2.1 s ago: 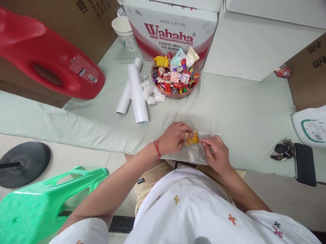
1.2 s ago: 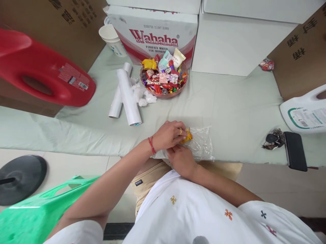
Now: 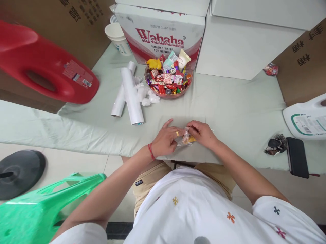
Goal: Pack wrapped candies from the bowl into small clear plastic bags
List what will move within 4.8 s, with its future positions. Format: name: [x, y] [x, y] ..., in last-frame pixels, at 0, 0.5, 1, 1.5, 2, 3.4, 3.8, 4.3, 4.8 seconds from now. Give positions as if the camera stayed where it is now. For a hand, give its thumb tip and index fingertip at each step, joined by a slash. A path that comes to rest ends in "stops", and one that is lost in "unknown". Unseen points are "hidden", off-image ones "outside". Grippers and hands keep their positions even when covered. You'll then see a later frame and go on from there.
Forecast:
left hand: [173, 142]/[188, 134] [183, 138]/[180, 139] [173, 136]/[181, 127] [176, 138]/[187, 130] [175, 138]/[187, 130] [174, 137]/[181, 127] [180, 139]/[179, 138] [180, 137]/[173, 133] [192, 141]/[196, 136]
right hand: [188, 128]/[186, 131] [187, 130]/[186, 133] [192, 130]/[189, 129] [202, 139]/[202, 136] [213, 130]/[216, 131] [207, 139]/[200, 131] [192, 145]/[183, 141] [193, 143]/[185, 140] [194, 143]/[194, 131]

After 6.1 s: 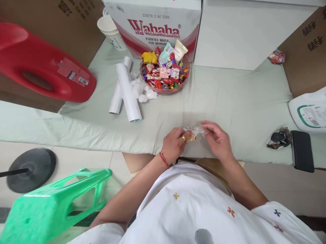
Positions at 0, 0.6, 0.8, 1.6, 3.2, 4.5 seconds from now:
clear plastic bag with yellow candy: [192, 134] [191, 133] [185, 133] [187, 131] hidden [275, 65]
left hand: [185, 137]/[191, 132] [189, 136]/[193, 132] [190, 135]/[192, 135] [183, 131]/[187, 128] [180, 143]/[177, 139] [184, 135]/[183, 138]
right hand: [206, 131]/[202, 126] [203, 127]/[205, 130] [192, 129]/[192, 132] [198, 136]/[188, 130] unknown

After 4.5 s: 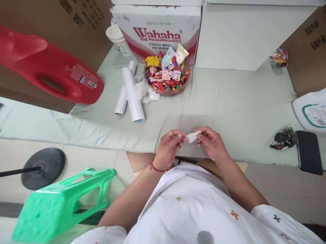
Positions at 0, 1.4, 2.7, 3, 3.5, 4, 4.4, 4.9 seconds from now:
clear plastic bag: [192, 137] [188, 135] [189, 136] [187, 139] [188, 137] [190, 135] [195, 129] [199, 136]
left hand: [185, 134]/[184, 137] [179, 131]/[178, 136] [179, 136]/[177, 139] [178, 138]/[176, 139] [173, 136]/[173, 139] [168, 136]/[168, 140] [181, 139]/[181, 141] [185, 138]/[185, 142]
right hand: [197, 135]/[195, 133] [196, 137]/[197, 135] [203, 143]/[206, 138] [200, 140]/[200, 140] [211, 139]/[214, 133] [215, 132]/[217, 134] [200, 141]/[201, 138] [201, 138]/[202, 141]

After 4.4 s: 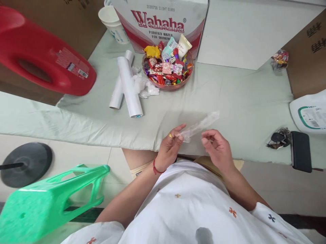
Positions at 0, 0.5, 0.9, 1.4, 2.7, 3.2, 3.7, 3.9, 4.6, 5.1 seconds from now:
clear plastic bag: [198, 127] [201, 134] [206, 133] [204, 135] [205, 134] [209, 134] [206, 141] [202, 140] [200, 147] [203, 150]
left hand: [183, 137]/[183, 139] [187, 136]/[187, 140] [198, 135]/[194, 139] [199, 135]/[195, 139] [192, 128]/[193, 132] [191, 139]/[191, 143] [199, 132]/[199, 135] [193, 129]/[191, 132] [189, 126]/[190, 128] [196, 146]/[201, 135]
right hand: [202, 139]/[203, 136] [203, 137]/[204, 139] [205, 142]/[203, 142] [206, 143]/[204, 143] [217, 142]/[213, 139] [209, 132]/[208, 133] [205, 139]/[204, 140] [208, 141]/[207, 142] [205, 146]/[204, 149] [207, 147]/[206, 148]

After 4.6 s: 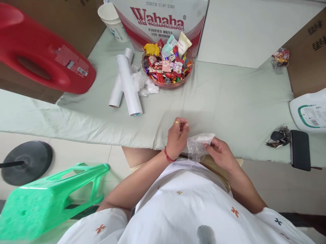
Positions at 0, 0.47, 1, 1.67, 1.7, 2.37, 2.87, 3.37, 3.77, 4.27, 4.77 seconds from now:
clear plastic bag: [199, 145] [202, 148] [203, 144] [204, 139] [202, 137] [191, 141] [186, 144] [191, 129] [194, 124] [193, 130] [186, 119]
left hand: [188, 124]/[189, 126] [195, 144]/[200, 133] [194, 127]/[191, 131] [195, 128]/[192, 133] [193, 127]/[190, 132] [189, 120]/[187, 129] [197, 127]/[193, 134] [179, 118]/[181, 126] [166, 109]/[168, 117] [170, 116]/[176, 128] [167, 111]/[164, 119]
right hand: [204, 144]/[203, 147] [206, 145]/[205, 146] [210, 144]/[210, 149] [208, 125]/[207, 127] [210, 123]/[208, 126] [201, 153]/[196, 147] [194, 128]/[194, 128] [210, 120]/[208, 122] [222, 113]/[221, 118] [214, 111]/[218, 117] [204, 101]/[204, 104]

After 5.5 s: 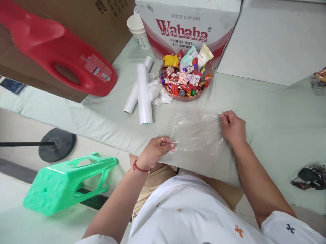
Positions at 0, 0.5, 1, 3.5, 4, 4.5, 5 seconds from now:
clear plastic bag: [197, 134] [201, 135] [198, 134] [190, 133] [190, 133] [187, 134] [187, 134]
cream wrapped candy: [205, 55] [205, 55] [205, 55] [205, 55] [205, 55] [189, 134] [190, 133]
left hand: [178, 145]/[174, 147] [190, 135]/[191, 131] [189, 131]/[189, 118] [181, 133]/[181, 116] [176, 129]/[180, 116] [179, 117]/[179, 107] [186, 124]/[187, 127]
right hand: [222, 115]/[221, 118] [219, 115]/[219, 118] [216, 149]/[217, 140] unknown

